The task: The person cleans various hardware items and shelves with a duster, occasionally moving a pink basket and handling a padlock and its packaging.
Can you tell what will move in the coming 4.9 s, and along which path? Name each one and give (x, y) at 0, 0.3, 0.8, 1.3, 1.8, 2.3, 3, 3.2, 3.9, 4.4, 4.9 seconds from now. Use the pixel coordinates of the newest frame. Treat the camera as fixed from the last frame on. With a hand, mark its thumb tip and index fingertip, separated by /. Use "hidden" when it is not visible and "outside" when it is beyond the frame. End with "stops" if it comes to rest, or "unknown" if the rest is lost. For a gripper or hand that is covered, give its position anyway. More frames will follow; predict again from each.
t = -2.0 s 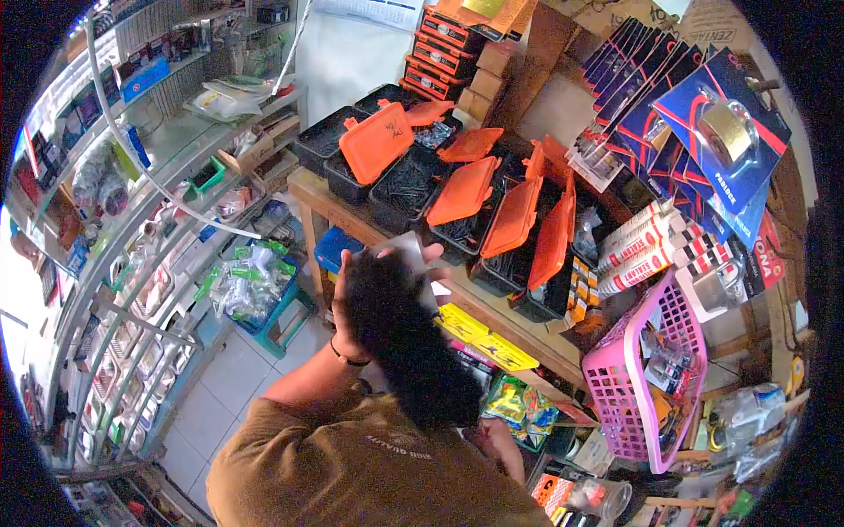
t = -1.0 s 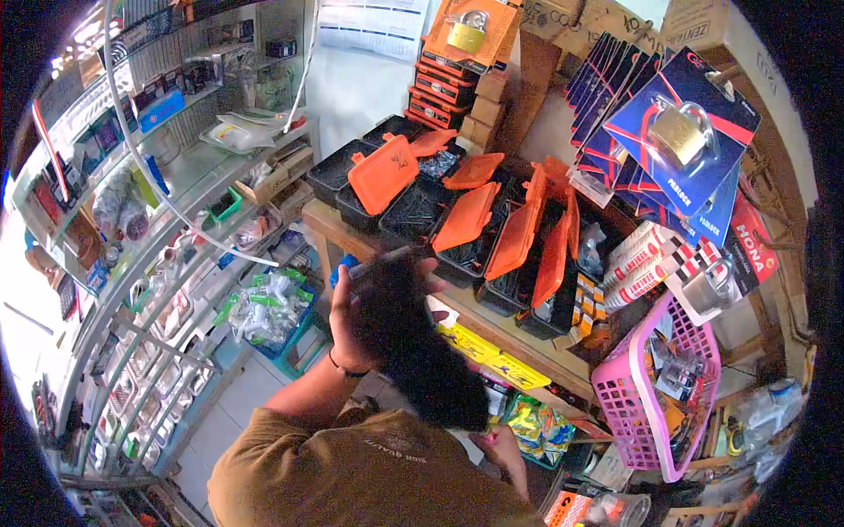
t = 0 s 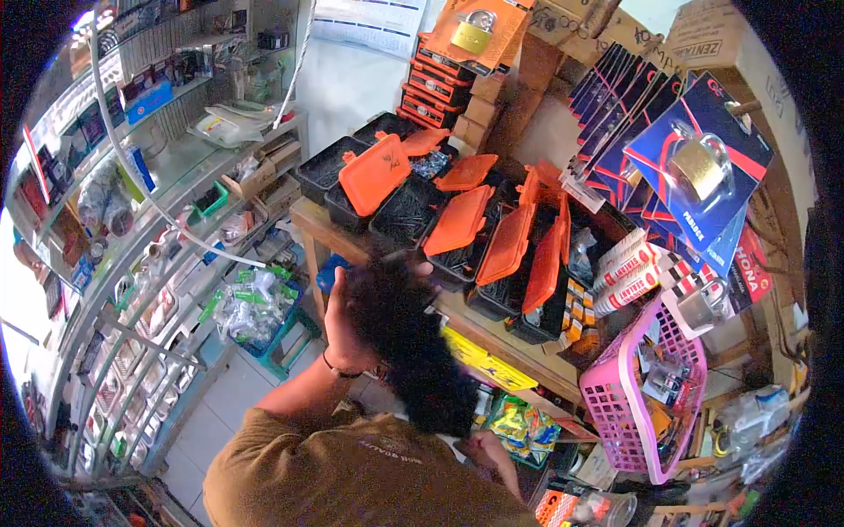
black feather duster: (411, 345) (403, 353) (438, 332) (446, 328) (538, 320) (582, 375) (663, 383) stops
orange carded padlock pack: (402, 288) (407, 282) (382, 306) (385, 307) (376, 312) (370, 321) (340, 263) (340, 174) outside outside (498, 12)
left hand: (335, 266)/(410, 254) (352, 262)/(419, 258) (339, 269)/(394, 263) (341, 266)/(401, 256) (326, 276)/(396, 270) (321, 288)/(387, 283) (323, 271)/(350, 216) (368, 221)/(325, 124) outside (507, 16)/outside (525, 27)/outside
right hand: (461, 446)/(471, 449) (462, 440)/(474, 448) (470, 442)/(481, 449) (469, 443)/(475, 447) (507, 463)/(509, 467) (546, 503)/(545, 502) (679, 452)/(657, 451) (715, 465)/(713, 464) outside (318, 166)/(336, 113) (273, 354)/(290, 324)

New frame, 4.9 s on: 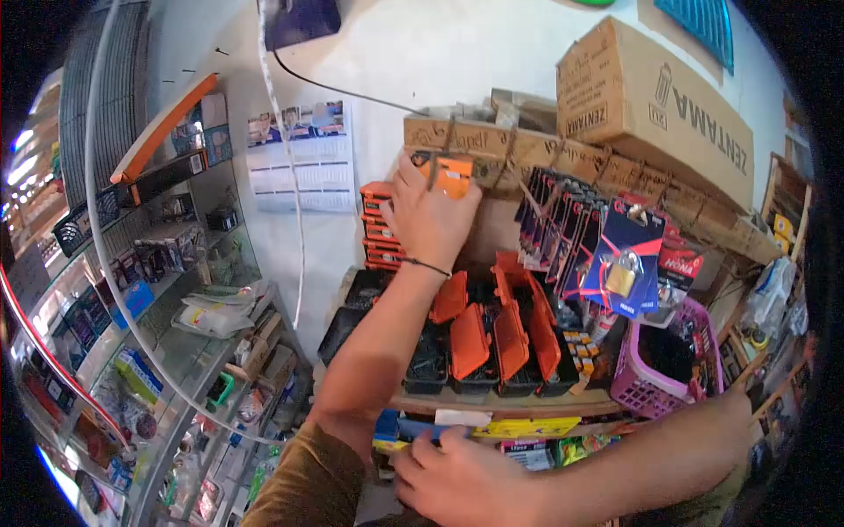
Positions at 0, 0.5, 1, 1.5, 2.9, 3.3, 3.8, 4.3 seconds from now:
small orange carded padlock pack: hidden hidden hidden hidden (649, 337) (653, 340) (657, 333) (666, 334)
left hand: (469, 187)/(411, 155) (456, 316)/(416, 309) (663, 399)/(652, 387) (662, 366)/(664, 359) (634, 333)/(635, 328) (643, 333)/(641, 329) (647, 323)/(643, 321) (649, 319)/(658, 321)
right hand: (429, 491)/(425, 469) (608, 469)/(608, 460) (690, 421)/(689, 419) (693, 397)/(698, 388) (697, 413)/(701, 391) (694, 412)/(698, 392) stops

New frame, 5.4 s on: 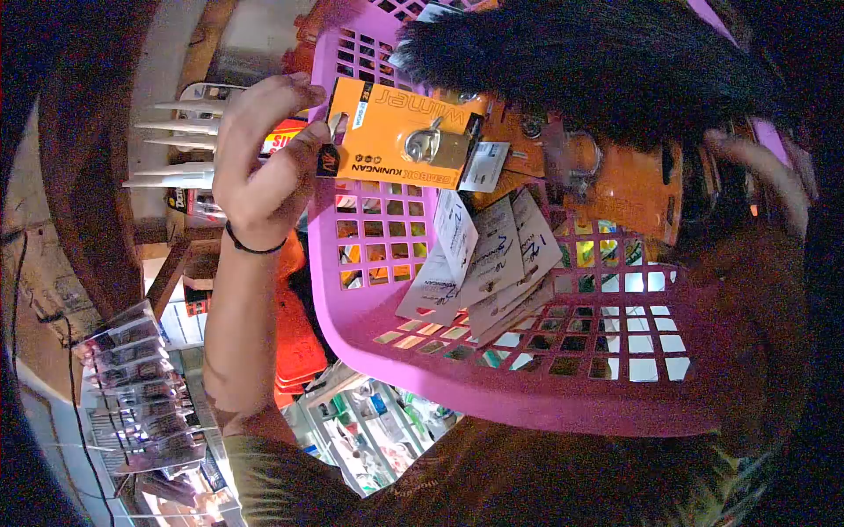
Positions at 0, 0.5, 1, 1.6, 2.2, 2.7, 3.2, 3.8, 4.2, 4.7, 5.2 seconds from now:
small orange carded padlock pack: (402, 136) (501, 235) stops
orange carded padlock pack: (522, 138) (522, 138) (522, 138) (522, 138) (525, 147) (532, 147) (532, 171) (502, 163) (513, 155) (447, 204) (251, 387)
left hand: (325, 135)/(306, 138) (428, 134)/(436, 119) (455, 124)/(450, 92) (467, 113)/(455, 102) (514, 151)/(508, 132) (514, 173)/(529, 138) (521, 168)/(545, 137) (470, 148)/(493, 119) (479, 152)/(492, 120) (411, 229)/(424, 185) (286, 395)/(257, 327)
right hand: (693, 234)/(694, 178) (703, 250)/(709, 191) (689, 307)/(705, 243) (710, 266)/(723, 208) (703, 253)/(719, 206) (715, 229)/(729, 192) (708, 286)/(729, 239) (723, 353)/(734, 276) (723, 372)/(731, 285) (714, 354)/(719, 269) (725, 359)/(726, 302)

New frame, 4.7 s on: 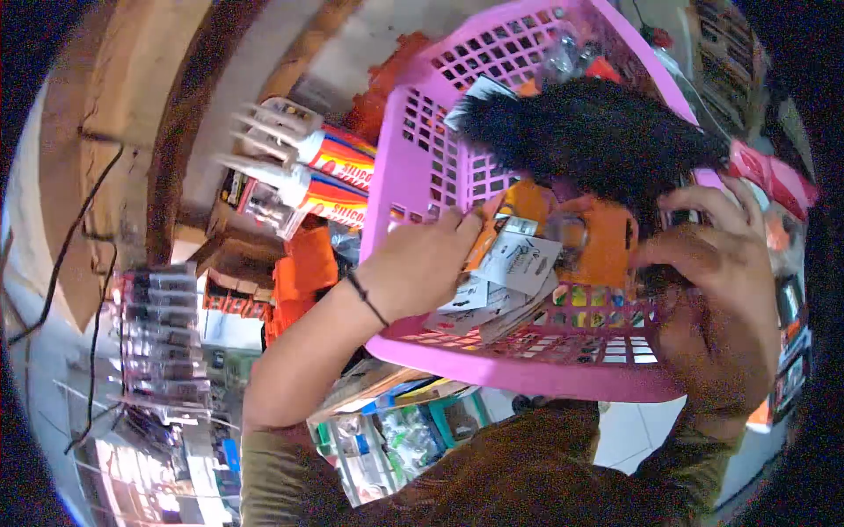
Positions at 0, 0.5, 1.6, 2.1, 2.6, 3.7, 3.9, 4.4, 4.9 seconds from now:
black feather duster: (593, 138) (593, 138) (552, 50) (463, 445) (356, 436) (352, 400) (364, 425) (374, 415) (362, 433)
orange carded padlock pack: (480, 237) (304, 337) (270, 452) (255, 442) (268, 442) (272, 453) (272, 444) (282, 452) (274, 444)
left hand: (450, 252)/(465, 220) (338, 346)/(329, 286) (258, 453)/(261, 425) (253, 446)/(248, 422) (267, 448)/(263, 425) (269, 449)/(257, 432) (272, 448)/(263, 428) stops

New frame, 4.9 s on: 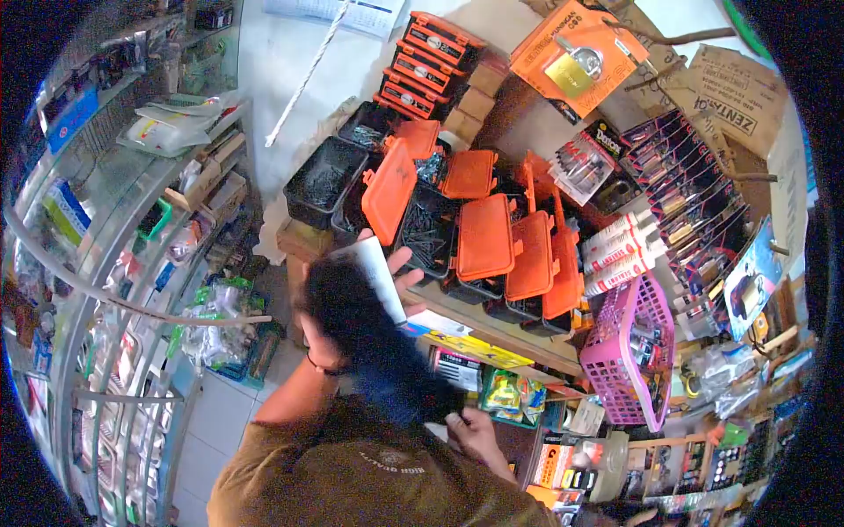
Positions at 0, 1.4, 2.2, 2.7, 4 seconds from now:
black feather duster: (376, 345) (441, 333) (407, 350) (415, 365) (459, 309)
orange carded padlock pack: (369, 279) (413, 310) (439, 297) (438, 304) (407, 274)
left hand: (307, 267)/(374, 235) (386, 267)/(443, 242) (388, 272)/(447, 247) (377, 277)/(450, 254) (361, 232)/(425, 207)
right hand: (447, 415)/(450, 427) (474, 421)/(477, 432) (473, 430)/(470, 438) (479, 434)/(477, 447) (474, 415)/(473, 434)

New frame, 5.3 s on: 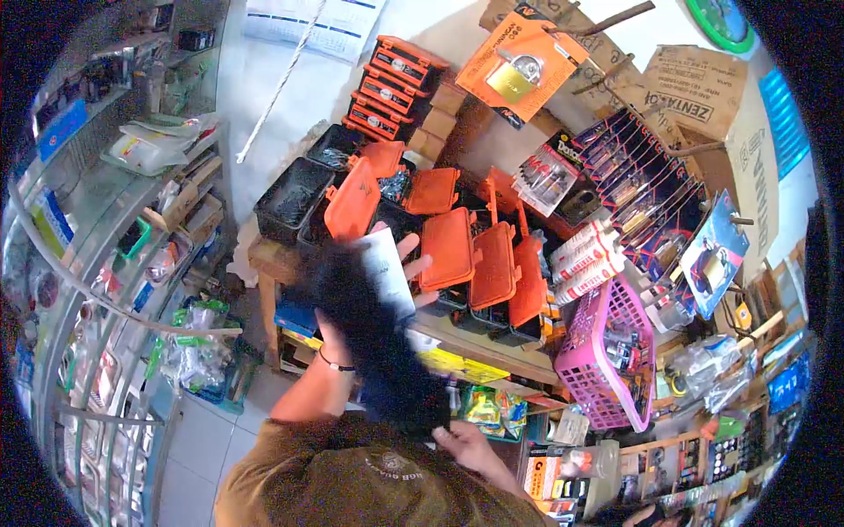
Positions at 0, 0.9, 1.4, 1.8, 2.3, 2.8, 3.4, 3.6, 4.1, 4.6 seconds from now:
black feather duster: (376, 343) (432, 330) (429, 328) (358, 351) (397, 339) (355, 354) (411, 326) (447, 316) (447, 328) (444, 318)
orange carded padlock pack: (382, 274) (375, 290) (377, 291) (388, 285) (404, 280) (385, 281) (358, 282) (369, 283) (369, 284) (356, 284)
left hand: (330, 255)/(392, 233) (331, 257)/(391, 235) (325, 258)/(373, 231) (349, 252)/(403, 230) (346, 257)/(407, 229) (352, 245)/(412, 237) (338, 251)/(395, 229) (317, 252)/(395, 231) (308, 258)/(394, 232) (325, 262)/(373, 242)
right hand: (441, 425)/(444, 439) (439, 430)/(437, 445) (451, 421)/(447, 438) (428, 435)/(444, 453) (443, 426)/(447, 441) (433, 442)/(449, 456) (458, 426)/(463, 442) (461, 429)/(457, 435) (455, 437)/(460, 441) (445, 432)/(445, 426)

